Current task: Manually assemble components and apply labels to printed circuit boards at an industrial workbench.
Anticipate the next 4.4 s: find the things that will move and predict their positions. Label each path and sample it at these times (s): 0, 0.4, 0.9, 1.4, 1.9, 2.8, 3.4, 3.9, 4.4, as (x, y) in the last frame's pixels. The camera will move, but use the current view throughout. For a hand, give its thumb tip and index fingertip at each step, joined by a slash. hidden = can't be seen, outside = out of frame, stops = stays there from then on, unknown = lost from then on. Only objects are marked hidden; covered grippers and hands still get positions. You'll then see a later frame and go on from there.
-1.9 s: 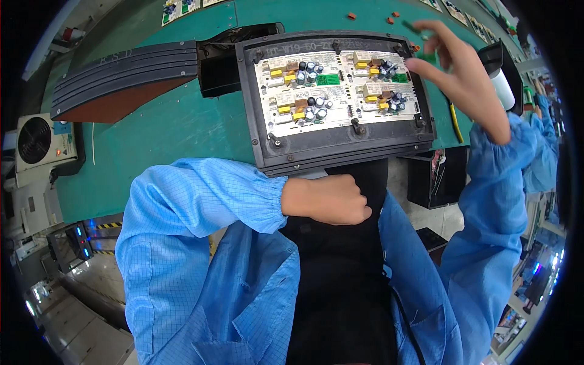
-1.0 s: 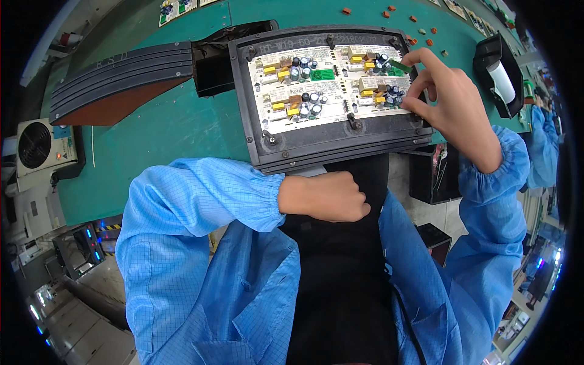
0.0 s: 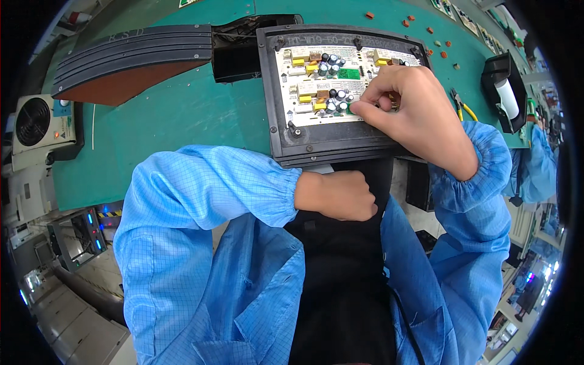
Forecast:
sheet of green labels: (319, 169) (319, 169) (337, 180) (351, 231) (366, 178) (325, 180) stops
left hand: (353, 210)/(356, 203) (355, 211)/(356, 202) (382, 237)/(391, 232) (409, 237)/(423, 215) (340, 207)/(346, 183) (301, 151)/(296, 115) (283, 38)/(272, 20) (275, 39)/(287, 20) (271, 26)/(279, 18)
right hand: (367, 106)/(371, 101) (363, 106)/(373, 96) (424, 202)/(412, 185) (391, 263)/(382, 231) (465, 194)/(464, 184) (432, 135)/(442, 117) (373, 143)/(374, 120) (417, 43)/(415, 35) (346, 30)/(364, 27)

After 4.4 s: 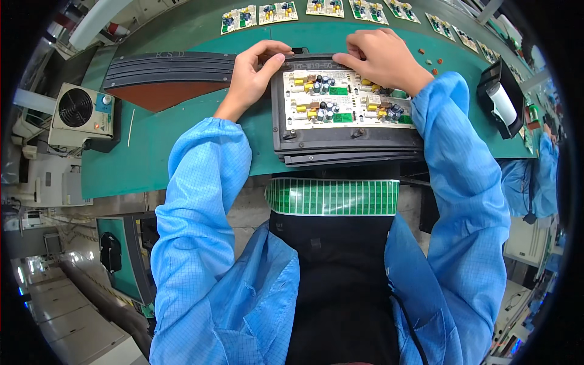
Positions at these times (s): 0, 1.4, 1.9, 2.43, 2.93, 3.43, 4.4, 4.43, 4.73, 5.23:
circuit board panel: (352, 99) (420, 39) (431, 40) (466, 66) (448, 61) (460, 56) (491, 115) (488, 114) (485, 116) (484, 123)
stack of dark gray board carrier trays: (352, 109) (352, 109) (352, 109) (351, 108) (353, 107) (353, 111) (264, 173) (246, 183) (169, 230) (180, 274)
left hand: (282, 58)/(288, 51) (272, 45)/(280, 43) (273, 44)/(281, 43) (279, 122)/(269, 137) (269, 122)/(270, 111) (280, 117)/(275, 120) (216, 221)/(235, 204) (201, 235)/(220, 217) (155, 284)/(158, 265) (171, 310)/(176, 302)
right hand: (341, 59)/(358, 55) (448, 54)/(448, 41) (453, 58)/(457, 49) (484, 73)/(489, 66) (463, 80)/(465, 66) (471, 81)/(478, 71) (503, 121)/(508, 111) (504, 122)/(509, 112) (500, 119)/(505, 115) (501, 126)/(507, 122)

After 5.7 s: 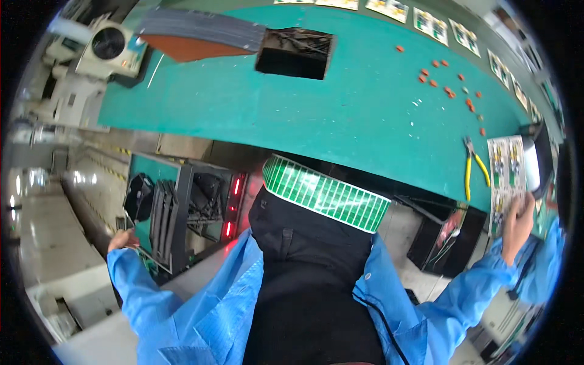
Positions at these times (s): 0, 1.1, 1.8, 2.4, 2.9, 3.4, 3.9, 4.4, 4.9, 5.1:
circuit board panel: (506, 181) (513, 181) (514, 182) (514, 183) (514, 182) (513, 180) (513, 182) (513, 184) (510, 177) (516, 189)
bunch of small orange caps: (451, 88) (477, 112) (480, 110) hidden hidden (456, 86) (452, 81) (459, 105) hidden hidden
left hand: (131, 229)/(136, 235) (485, 134)/(485, 89) (481, 116)/(481, 105) (481, 118)/(480, 111) (481, 123)/(480, 114) (480, 72)/(470, 77) (455, 57)/(457, 64) (461, 112)/(449, 98) (467, 116)/(465, 114) (468, 145)/(455, 141)
right hand: (519, 198)/(526, 192) (518, 208)/(529, 203) stops

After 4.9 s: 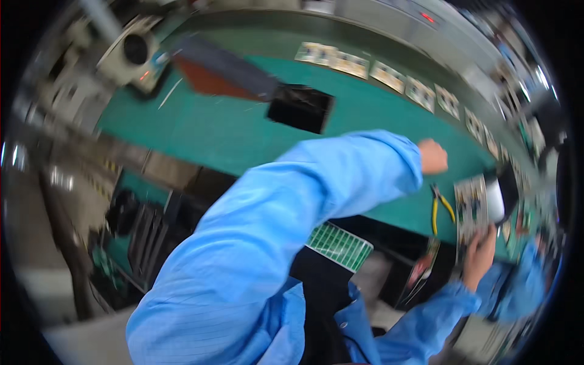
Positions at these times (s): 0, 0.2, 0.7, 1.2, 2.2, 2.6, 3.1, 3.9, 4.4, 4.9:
circuit board panel: (471, 212) (477, 221) (486, 213) (405, 159) (386, 164) stops
sheet of green labels: (334, 245) (334, 245) (334, 245) (334, 245) (334, 245) (334, 245) (344, 241) (326, 235) (320, 229) (320, 229)
yellow-handled cutters: (440, 203) (440, 203) (440, 203) (441, 204) (442, 205) (438, 185) (338, 247) (256, 220) (233, 221) (426, 182)
left hand: (433, 166)/(432, 164) (435, 189)/(424, 186) (125, 172)/(127, 185) (123, 159)/(123, 155) (344, 174)/(367, 128) (345, 176)/(368, 128) (348, 174)/(374, 129) (344, 169)/(372, 124) (342, 169)/(370, 126) (345, 171)/(373, 128)
right hand: (479, 232)/(490, 225) (484, 240)/(495, 232) (492, 224)/(502, 222) (429, 184)/(432, 174) (441, 228)/(454, 210) (440, 195)/(441, 192) (331, 256)/(347, 243) (266, 231)/(266, 215) (241, 218)/(243, 210) (420, 191)/(435, 188)

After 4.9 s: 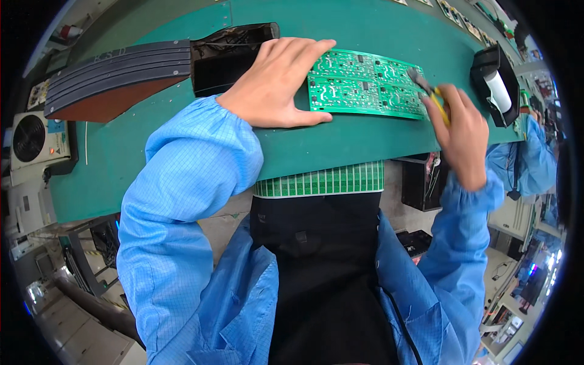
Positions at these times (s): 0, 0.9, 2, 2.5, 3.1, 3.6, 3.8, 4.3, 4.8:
circuit board panel: (374, 82) (374, 84) (372, 85) (377, 85) (379, 82) (373, 76) (362, 69) (328, 9) outside
yellow-handled cutters: (431, 92) (414, 73) (425, 85) (377, 92) (411, 68) (441, 77) hidden hidden hidden
left hand: (322, 113)/(337, 45) (318, 113)/(334, 45) (312, 110)/(335, 46) (324, 113)/(344, 41) (325, 109)/(339, 39) (334, 95)/(327, 39) (333, 86)/(322, 36) (311, 48)/outside (303, 33)/outside
right hand: (425, 103)/(440, 94) (413, 78)/(427, 71) (420, 93)/(437, 88) (380, 100)/(396, 85) (406, 77)/(423, 63) (432, 82)/(439, 62) (400, 105)/(395, 72) (399, 30)/(377, 5) (416, 29)/outside

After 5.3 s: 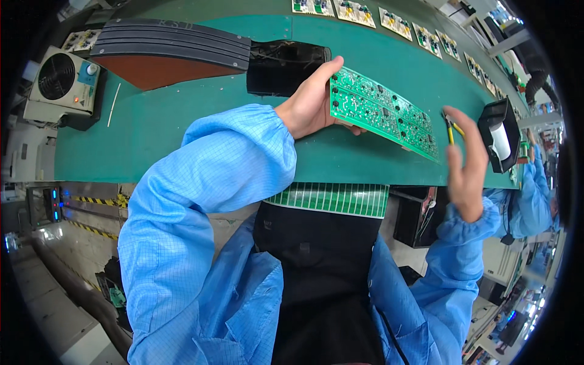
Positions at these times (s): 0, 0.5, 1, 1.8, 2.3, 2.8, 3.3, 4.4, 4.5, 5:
circuit board panel: (389, 111) (378, 120) (378, 123) (375, 122) (379, 122) (340, 75) (198, 29) outside (227, 6) (205, 32)
yellow-handled cutters: (451, 126) (450, 134) (382, 98) (378, 99) (426, 87) (437, 105) (448, 128) stops
left hand: (338, 56)/(374, 84) (340, 60)/(366, 87) (338, 56)/(369, 77) (341, 60)/(368, 77) (343, 60)/(363, 81) (283, 35)/(331, 54) outside outside outside outside
right hand: (445, 144)/(449, 111) (455, 150)/(458, 128) (387, 114)/(393, 91) (374, 107)/(386, 94) (422, 91)/(435, 85) (390, 114)/(391, 86) (239, 35)/(245, 26) outside (263, 27)/(258, 10) (216, 16)/(231, 6)

